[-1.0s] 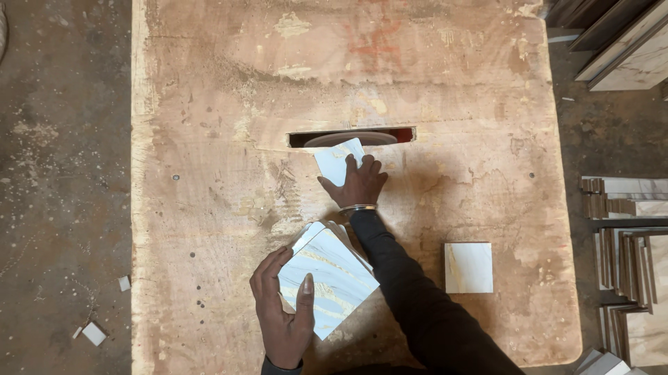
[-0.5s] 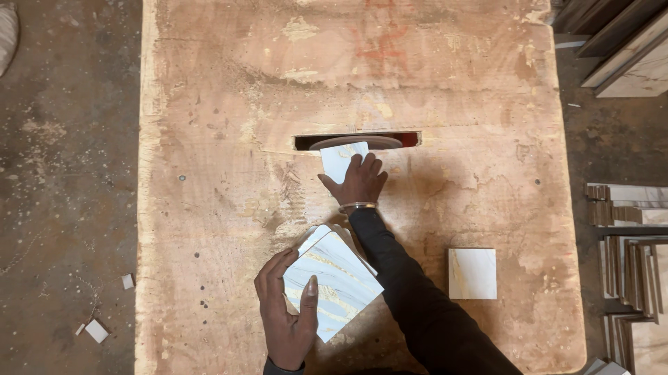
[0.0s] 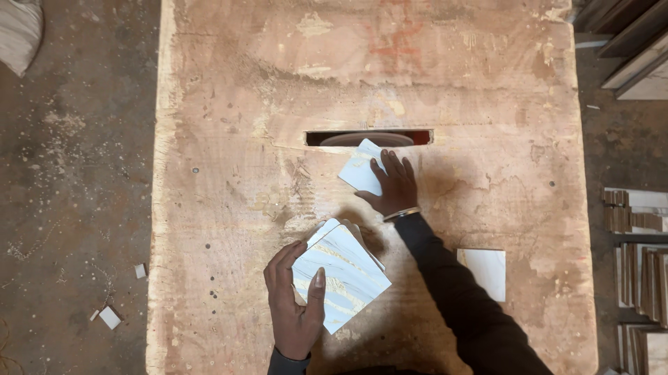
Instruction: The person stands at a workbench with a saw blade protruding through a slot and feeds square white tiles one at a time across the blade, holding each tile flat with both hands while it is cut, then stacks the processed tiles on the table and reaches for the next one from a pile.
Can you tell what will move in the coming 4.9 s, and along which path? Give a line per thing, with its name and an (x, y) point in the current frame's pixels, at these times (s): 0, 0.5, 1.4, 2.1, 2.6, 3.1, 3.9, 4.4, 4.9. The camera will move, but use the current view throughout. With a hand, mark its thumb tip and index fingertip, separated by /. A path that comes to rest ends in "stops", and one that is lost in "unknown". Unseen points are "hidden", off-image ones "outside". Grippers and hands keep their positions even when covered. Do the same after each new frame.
stack of white marbled tiles: (338, 276) (338, 273) (341, 267) (338, 267) (337, 260) (335, 257) (345, 226) (330, 228) (338, 256)
square white marbled tile: (367, 168) (385, 162) (365, 163) (359, 159) (379, 158) (395, 174) (346, 221) (324, 225) (332, 265)
square white marbled tile: (482, 274) (482, 274) (482, 274) (482, 274) (482, 274) (482, 274) (482, 274) (468, 235) (380, 170)
left hand: (319, 272)/(303, 249) (318, 268)/(304, 245) (321, 262)/(308, 239) (316, 262)/(303, 238) (315, 254)/(302, 231) (313, 251)/(301, 230) (333, 235)/(294, 197) (308, 224)/(284, 207) (323, 253)/(298, 228)
right hand: (358, 193)/(374, 162) (383, 188)/(384, 153) (341, 180)/(358, 182) (332, 165)/(342, 167) (366, 183)/(377, 154) (397, 206)/(400, 167) (371, 257)/(412, 209) (437, 242)/(487, 225) (373, 193)/(371, 166)

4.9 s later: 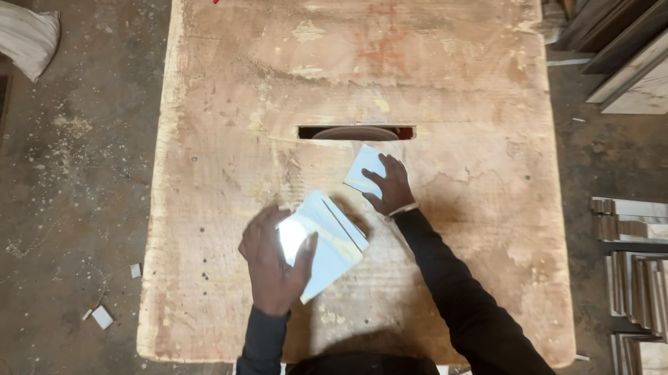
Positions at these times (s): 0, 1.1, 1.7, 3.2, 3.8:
stack of white marbled tiles: (323, 241) (330, 262) stops
square white marbled tile: (316, 249) (323, 272) (327, 269) stops
square white marbled tile: (368, 171) (361, 169) (353, 167) (356, 169) (373, 167)
left hand: (308, 237)/(285, 213) (312, 259)/(298, 232) (314, 256)/(302, 227) stops
right hand: (363, 194)/(361, 168) (344, 191)/(367, 179) (331, 185)/(357, 170) (347, 194)/(362, 165) (366, 192)/(377, 161)

